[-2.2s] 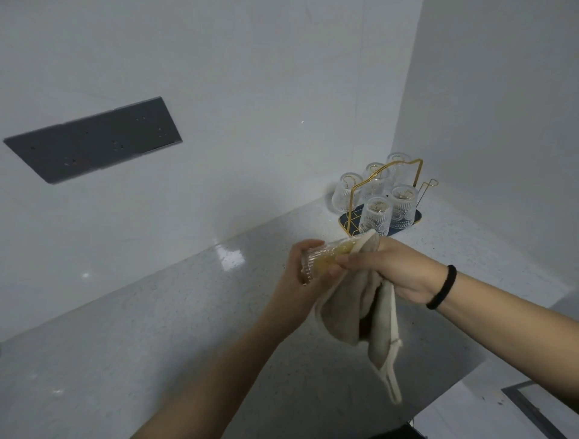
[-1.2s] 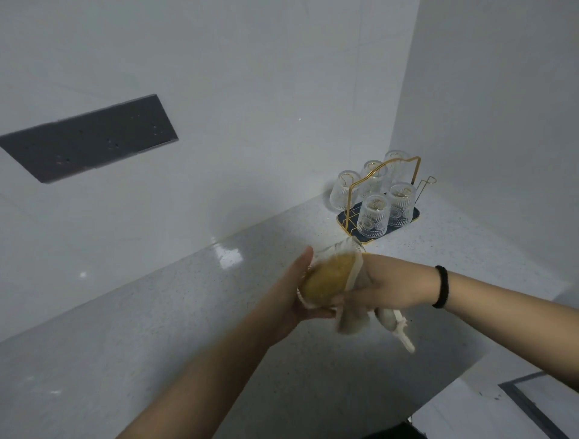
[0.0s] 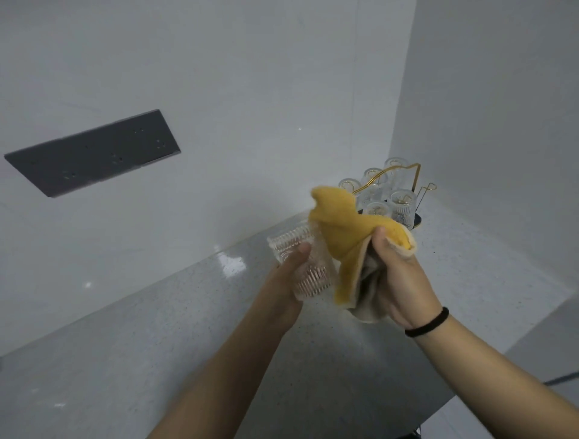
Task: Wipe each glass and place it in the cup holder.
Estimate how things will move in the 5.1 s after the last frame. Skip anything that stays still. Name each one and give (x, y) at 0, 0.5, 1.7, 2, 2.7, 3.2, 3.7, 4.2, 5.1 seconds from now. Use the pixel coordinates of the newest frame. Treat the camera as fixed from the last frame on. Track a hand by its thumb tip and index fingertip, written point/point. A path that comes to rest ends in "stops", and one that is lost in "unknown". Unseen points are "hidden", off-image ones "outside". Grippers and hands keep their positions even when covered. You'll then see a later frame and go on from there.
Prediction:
clear ribbed drinking glass: (303, 260) (298, 238) (313, 273) (325, 294) (342, 263) (378, 242) (431, 205) (436, 189) (427, 189)
yellow and grey rag: (356, 244) (337, 269) (350, 251) (337, 255) (368, 235) (407, 216) (467, 175) (478, 173) (492, 190)
left hand: (317, 243)/(321, 236) (311, 221)/(325, 235) (331, 261)/(336, 259) (338, 276)/(343, 272) (325, 253)/(362, 268) (364, 230)/(387, 245) (433, 193)/(436, 206) (437, 176)/(429, 187) (447, 188)/(427, 167)
right hand: (377, 232)/(351, 224) (348, 227)/(302, 243) (359, 216)/(335, 236) (346, 225)/(344, 255) (380, 207)/(377, 241) (419, 189)/(413, 220) (474, 150)/(475, 180) (483, 152)/(482, 174) (500, 164)/(493, 176)

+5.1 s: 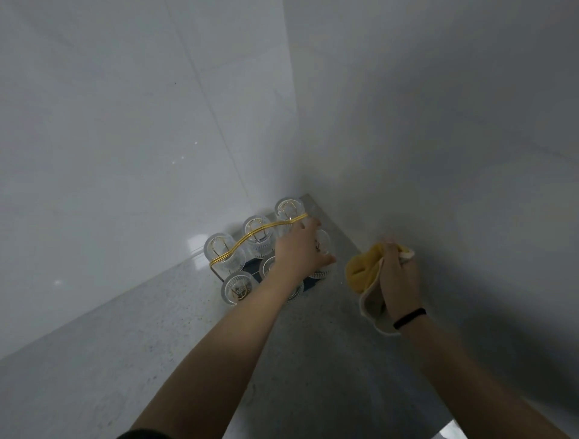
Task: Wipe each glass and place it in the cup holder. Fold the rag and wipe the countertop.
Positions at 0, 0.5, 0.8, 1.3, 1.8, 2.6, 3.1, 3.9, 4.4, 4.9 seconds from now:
yellow and grey rag: (371, 281) (369, 285) (366, 287) (307, 299) (177, 402) (102, 429) (178, 437) (176, 431) (211, 410) (216, 403)
left hand: (335, 255)/(317, 221) (337, 258)/(316, 227) (330, 241)/(317, 228) (273, 274)/(282, 272) (128, 349)/(130, 368) outside outside (130, 431)/(121, 431) (201, 384)/(203, 374) (188, 406)/(194, 394)
right hand: (388, 239)/(371, 263) (385, 242)/(368, 263) (378, 247)/(361, 265) (322, 280)/(315, 270) (190, 351)/(194, 353) (160, 400)/(168, 391) (201, 372)/(205, 371) (181, 386)/(182, 379) (212, 381)/(214, 383) (236, 379)/(240, 359)

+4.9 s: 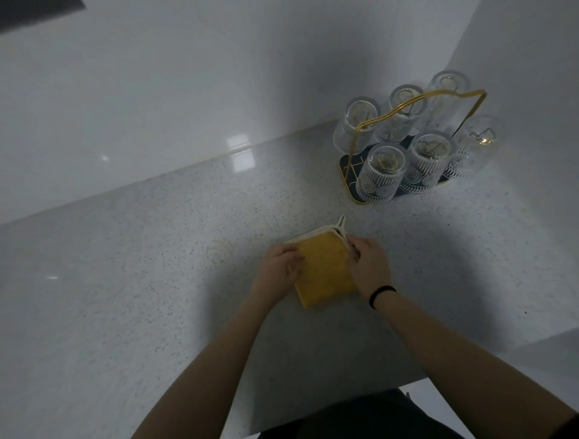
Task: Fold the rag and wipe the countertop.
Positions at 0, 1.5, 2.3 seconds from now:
yellow and grey rag: (324, 267) (325, 292) (270, 173)
left hand: (299, 263)/(301, 256) (311, 293)/(297, 272) (248, 168)/(237, 167)
right hand: (347, 251)/(349, 236) (338, 281)/(348, 263) (285, 153)/(295, 148)

